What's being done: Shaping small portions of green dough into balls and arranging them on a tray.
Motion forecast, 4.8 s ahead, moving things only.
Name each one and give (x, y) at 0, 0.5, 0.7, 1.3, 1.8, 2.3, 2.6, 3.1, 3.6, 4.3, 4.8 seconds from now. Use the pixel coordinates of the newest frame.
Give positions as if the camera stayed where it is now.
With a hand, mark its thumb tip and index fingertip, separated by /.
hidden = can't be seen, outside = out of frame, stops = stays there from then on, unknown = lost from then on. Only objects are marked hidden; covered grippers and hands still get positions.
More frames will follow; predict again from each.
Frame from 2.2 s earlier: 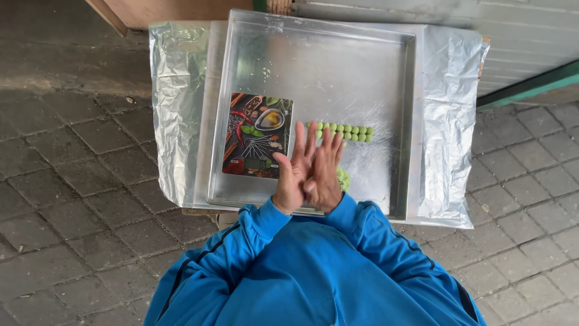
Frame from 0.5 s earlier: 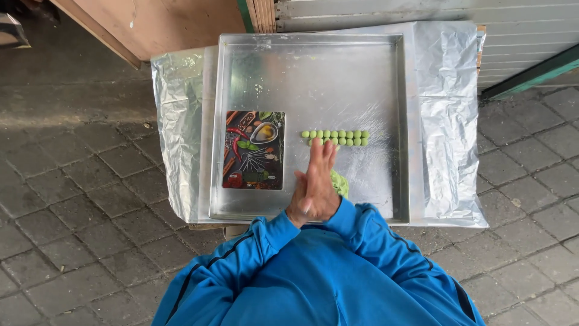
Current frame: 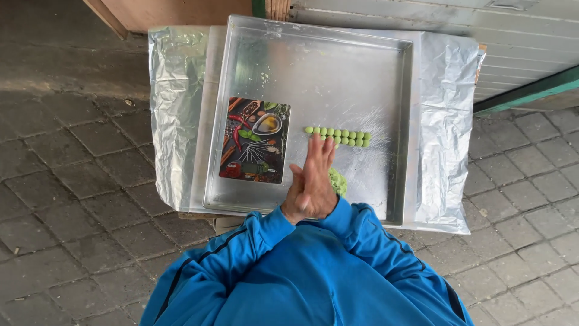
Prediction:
small green dough ball: hidden hidden hidden hidden (299, 178) (304, 170) (314, 140) stops
left hand: (309, 155)/(315, 141) (285, 180)/(302, 140) (274, 175)/(295, 134) (306, 163)/(320, 168) (297, 157)/(305, 163) (293, 158)/(299, 164) (291, 161)/(299, 165) (301, 148)/(307, 145) (312, 162)/(316, 163) (326, 174)/(322, 166) (319, 167)/(317, 156)
right hand: (304, 192)/(316, 144) (302, 189)/(305, 141) (301, 192)/(307, 146) (346, 186)/(348, 143) (320, 184)/(328, 163) (307, 173)/(308, 167) (316, 143)/(316, 137) (322, 139)/(320, 135) (334, 142)/(323, 141) (339, 176)/(337, 169) (343, 188)/(343, 182)

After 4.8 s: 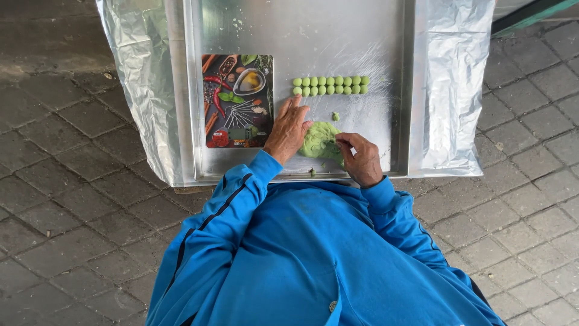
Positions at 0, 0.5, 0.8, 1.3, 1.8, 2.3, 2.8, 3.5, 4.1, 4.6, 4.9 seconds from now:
small green dough portion: (336, 116) (336, 115) (342, 123) (350, 136) (359, 148) (362, 150) (366, 151) (321, 137) (248, 98) stops
left hand: (311, 121)/(307, 109) (319, 154)/(326, 133) (317, 148)/(322, 134) (316, 154)/(320, 140) (319, 163)/(328, 163) (319, 161)/(316, 173) (337, 152)/(331, 154) (322, 141)/(323, 129) (247, 96)/(241, 92) (181, 99)/(183, 76) (228, 106)/(216, 77)
right hand: (338, 141)/(338, 135) (344, 119)/(338, 115) (345, 118)/(341, 115) (345, 149)/(341, 145) (355, 149)/(352, 142) (352, 151)/(345, 147) (364, 150)/(364, 142) (323, 137)/(326, 133) (340, 130)/(340, 127) stops

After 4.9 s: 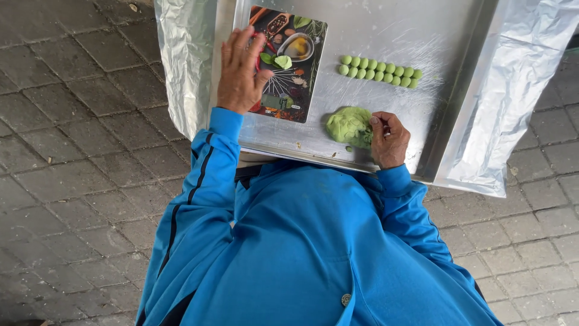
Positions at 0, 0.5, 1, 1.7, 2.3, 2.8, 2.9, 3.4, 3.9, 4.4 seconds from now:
left hand: (267, 70)/(260, 35) (223, 59)/(228, 26) (268, 68)/(261, 36) (237, 62)/(236, 30) (281, 78)/(270, 56) (268, 71)/(261, 47) (270, 71)/(261, 53) (271, 71)/(260, 57) (267, 70)/(260, 48) (284, 60)/(285, 56)
right hand: (374, 118)/(374, 116) (380, 116)/(378, 114) (382, 113)/(380, 112) stops

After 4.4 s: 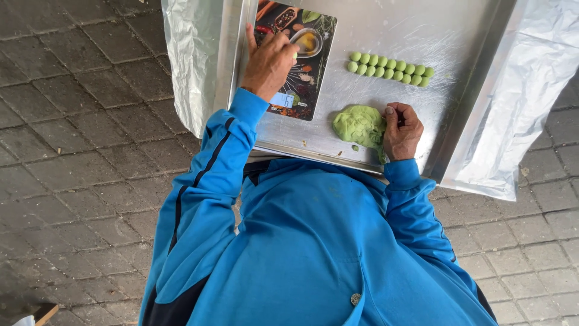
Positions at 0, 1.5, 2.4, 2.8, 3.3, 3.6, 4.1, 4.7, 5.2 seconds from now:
small green dough portion: (294, 56) (285, 63) (285, 63) (324, 99) (314, 87) (308, 80) (285, 72) stops
left hand: (292, 56)/(293, 53) (243, 49)/(239, 17) (289, 72)/(281, 41) (323, 103)/(326, 95) (345, 136)/(342, 132) (310, 88)/(309, 84) (260, 59)/(259, 29) (258, 62)/(258, 30) (255, 62)/(256, 32)
right hand: (391, 109)/(389, 107) (390, 108)/(388, 107) (393, 106)/(392, 105) (360, 113)/(361, 108) (343, 133)/(348, 130) (376, 121)/(375, 117) (387, 125)/(382, 120) (391, 109)/(388, 103) (391, 109)/(388, 104)

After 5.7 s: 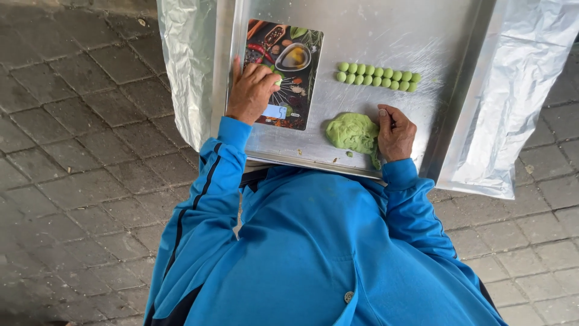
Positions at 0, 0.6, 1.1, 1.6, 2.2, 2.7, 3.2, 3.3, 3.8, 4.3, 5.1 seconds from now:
small green dough portion: (278, 82) (356, 148) (350, 143) (352, 143) (345, 144) (354, 138) (347, 134) (343, 134) (347, 135) (347, 134) (345, 123)
left hand: (281, 91)/(278, 80) (355, 150)/(351, 143) (347, 145)/(346, 140) (351, 148)/(351, 137) (350, 135)/(348, 141) (352, 139)/(346, 135) (348, 128)/(346, 133) (344, 127)/(341, 137) (341, 126)/(341, 143) (341, 128)/(339, 143) (345, 123)/(338, 125)
right hand: (383, 113)/(380, 107) (362, 145)/(358, 139) (354, 141)/(352, 136) (357, 141)/(352, 140) (347, 145)/(346, 144) (357, 139)/(352, 138) (346, 136)/(337, 140) (343, 137)/(342, 141) (342, 142)/(345, 134) (349, 138)/(346, 132) (350, 124)/(342, 116)

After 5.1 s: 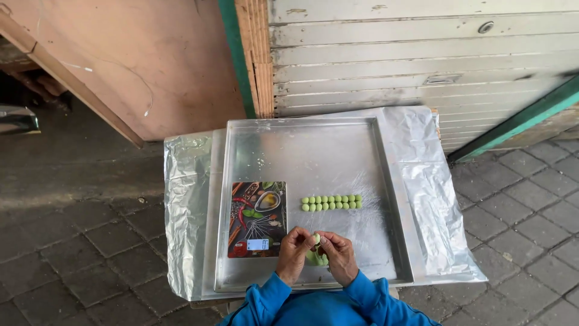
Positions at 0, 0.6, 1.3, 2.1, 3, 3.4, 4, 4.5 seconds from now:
small green dough portion: (316, 238) (314, 237) (322, 247) (315, 249) (317, 236) (318, 236) (325, 244) (317, 211)
left hand: (315, 238)/(311, 241) (311, 239)/(317, 242) (317, 242)/(316, 253) (313, 248)/(318, 248) (316, 238)/(313, 247) (315, 236)/(316, 236) (319, 240)/(322, 246) (315, 208)/(317, 213)
right hand: (321, 239)/(314, 235) (319, 238)/(312, 228) (321, 254)/(318, 241) (318, 252)/(312, 242) (321, 241)/(317, 237) (321, 240)/(318, 232) (329, 248)/(322, 241) (315, 214)/(318, 208)

